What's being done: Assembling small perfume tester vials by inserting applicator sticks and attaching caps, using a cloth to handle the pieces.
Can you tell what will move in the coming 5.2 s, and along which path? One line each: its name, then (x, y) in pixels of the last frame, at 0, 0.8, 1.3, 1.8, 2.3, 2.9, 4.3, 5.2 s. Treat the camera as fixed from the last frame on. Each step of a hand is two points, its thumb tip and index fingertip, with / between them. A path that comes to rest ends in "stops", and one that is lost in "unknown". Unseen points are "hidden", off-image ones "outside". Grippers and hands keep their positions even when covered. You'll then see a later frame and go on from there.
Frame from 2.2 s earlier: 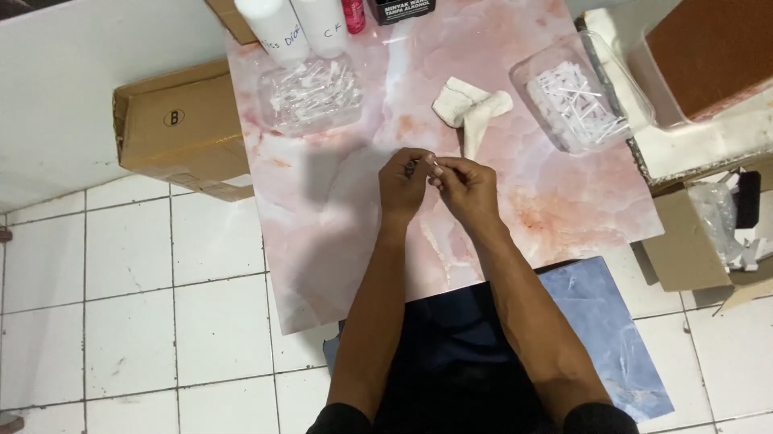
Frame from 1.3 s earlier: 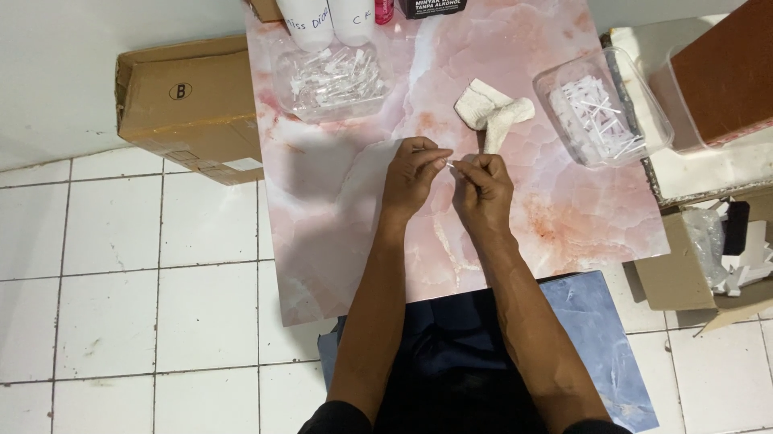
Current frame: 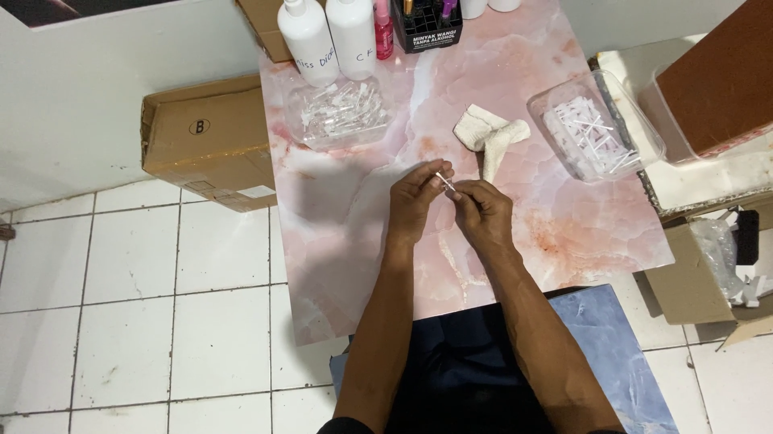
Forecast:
left hand: (442, 179)/(441, 161) (453, 182)/(445, 168) (446, 180)/(446, 160) (451, 186)/(442, 167) (450, 186)/(440, 168) (443, 180)/(445, 162) (449, 181)/(443, 165) (426, 169)/(423, 156)

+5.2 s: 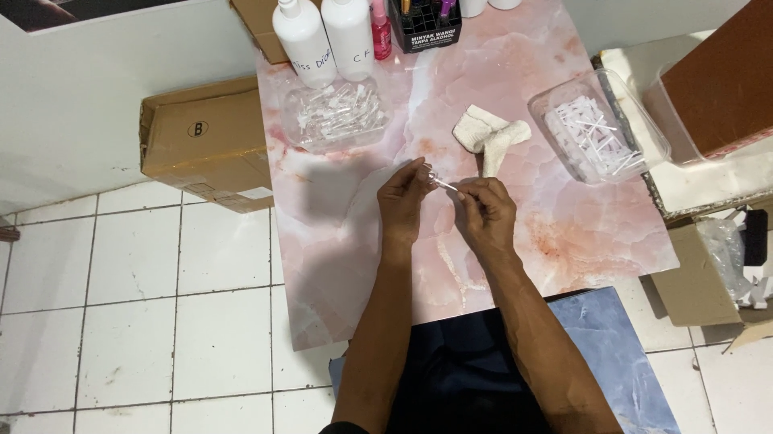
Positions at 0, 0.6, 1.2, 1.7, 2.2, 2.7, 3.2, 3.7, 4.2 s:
small clear tester vial: (424, 174) (429, 179) (437, 179) (431, 181) (439, 176) (431, 179) (434, 181) (431, 177) (420, 174)
thin white applicator stick: (444, 184) (445, 188) (449, 180) (445, 184) (451, 179) (447, 185) (444, 187) (446, 187) (459, 174)
left hand: (424, 172)/(421, 158) (442, 183)/(436, 161) (452, 186)/(437, 164) (443, 182)/(440, 159) (448, 184)/(440, 163) (444, 181)/(435, 167) (445, 183)/(439, 165) (441, 180)/(435, 163) (434, 174)/(418, 166)
right hand: (457, 190)/(455, 188) (457, 190)/(449, 192) (460, 190)/(457, 188) (458, 192)/(455, 188) (462, 189)/(460, 188) (457, 190)/(451, 191) (452, 193)/(447, 190) (456, 192)/(448, 187) (474, 187)/(465, 178)

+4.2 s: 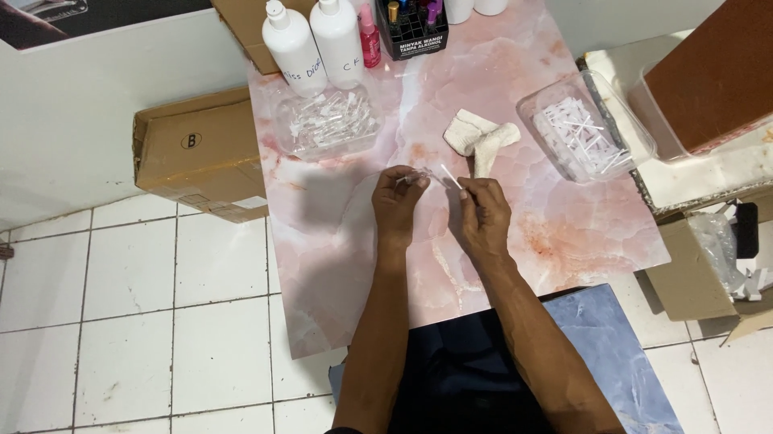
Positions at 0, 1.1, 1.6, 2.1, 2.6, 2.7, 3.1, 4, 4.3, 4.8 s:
small clear tester vial: (413, 178) (429, 186) (438, 177) stops
thin white applicator stick: (452, 177) (444, 197) (448, 210) (442, 203) (442, 203) (442, 203) (442, 203) (442, 203) (442, 203) hidden
white applicator cap with stick: hidden hidden hidden hidden hidden hidden (620, 116) (482, 145) (458, 157) (439, 169)
left hand: (427, 178)/(411, 171) (441, 183)/(432, 173) (442, 180)/(425, 161) (573, 148)/(574, 147) (558, 153)/(559, 152) (565, 143)/(570, 142) (617, 138)/(627, 104) (421, 154)/(427, 147) (456, 192)/(430, 154) (446, 184)/(439, 170)
right hand: (466, 190)/(457, 182) (444, 200)/(439, 196) (465, 211)/(457, 204) (584, 160)/(577, 142) (579, 160)/(580, 155) (588, 143)/(585, 134) (617, 113)/(628, 99) (482, 145)/(489, 133) (458, 159)/(460, 154) (439, 170)/(439, 168)

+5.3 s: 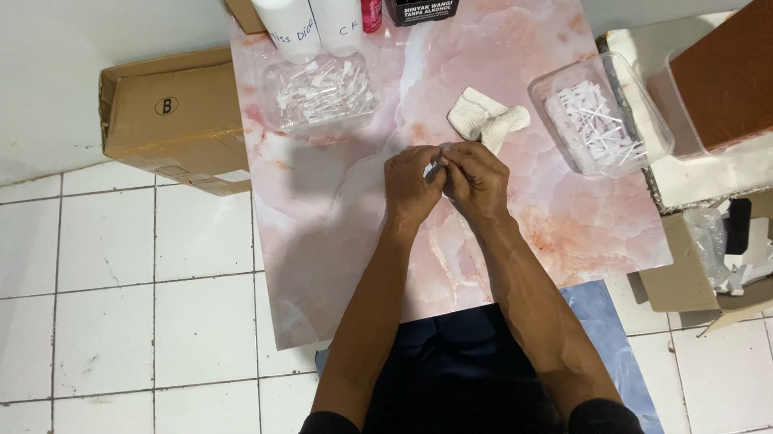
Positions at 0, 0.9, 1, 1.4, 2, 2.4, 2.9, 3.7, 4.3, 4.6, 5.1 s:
small clear tester vial: (432, 169) (430, 168) (431, 168) (431, 168) (431, 165) (431, 167) (430, 169) (442, 160) (442, 154) (439, 157) (452, 174)
white applicator cap with stick: (440, 160) (436, 160) (436, 159) (437, 161) (437, 156) (438, 158) (436, 159) (452, 149) (450, 147) (450, 152) (466, 172)
left hand: (444, 168)/(444, 153) (441, 168)/(435, 159) (441, 169)/(435, 160) (441, 169)/(439, 160) (441, 167)/(435, 141) (440, 169)/(439, 159) (440, 166)/(439, 159) (450, 163)/(445, 152) (446, 157)/(446, 142) (442, 156)/(445, 142) (461, 177)/(466, 166)
right hand: (442, 156)/(441, 154) (440, 161)/(438, 159) (439, 159)/(438, 159) (439, 157)/(439, 162) (442, 158)/(442, 164) (444, 155)/(442, 162) (440, 154)/(441, 165) (460, 152)/(456, 144) (456, 151)/(451, 142) (455, 152)/(452, 147) (512, 133)/(466, 126)

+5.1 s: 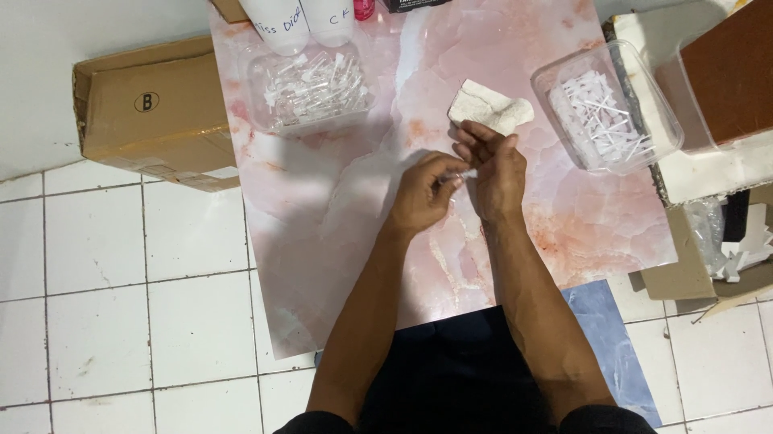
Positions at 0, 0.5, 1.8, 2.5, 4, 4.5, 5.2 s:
small clear tester vial: (453, 176) (473, 188) (454, 164) (448, 162) (436, 169) (351, 122) hidden
white applicator cap with stick: (467, 175) (486, 189) (463, 161) (452, 155) (450, 154) (361, 107) hidden
left hand: (462, 179)/(467, 169) (481, 192)/(487, 178) (452, 168)/(458, 157) (442, 164)/(452, 152) (449, 167)/(442, 156) (359, 117)/(358, 104) (321, 109)/(318, 90)
right hand: (517, 135)/(467, 125) (523, 129)/(435, 134) (490, 147)/(459, 138) (453, 154)/(450, 145) (453, 156)/(454, 148) (361, 107)/(362, 92) (431, 120)/(423, 110)

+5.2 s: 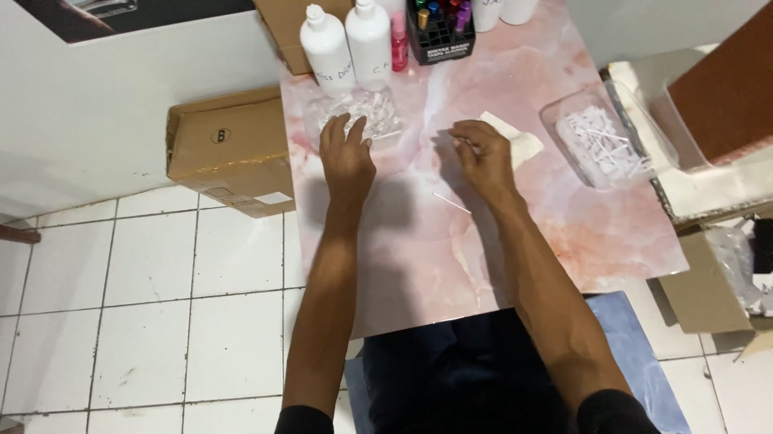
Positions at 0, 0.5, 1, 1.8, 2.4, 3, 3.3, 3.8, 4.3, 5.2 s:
cream folded cloth: (513, 141) (494, 169) (513, 194) stops
left hand: (366, 133)/(364, 120) (446, 211)/(451, 205) (483, 233)/(490, 236) outside outside outside outside outside outside outside
right hand: (455, 141)/(448, 133) (480, 197)/(476, 192) (488, 222)/(483, 217) outside (753, 119)/(749, 114) (679, 154)/(689, 151) (696, 151)/(709, 143) (760, 112)/(738, 91) outside outside

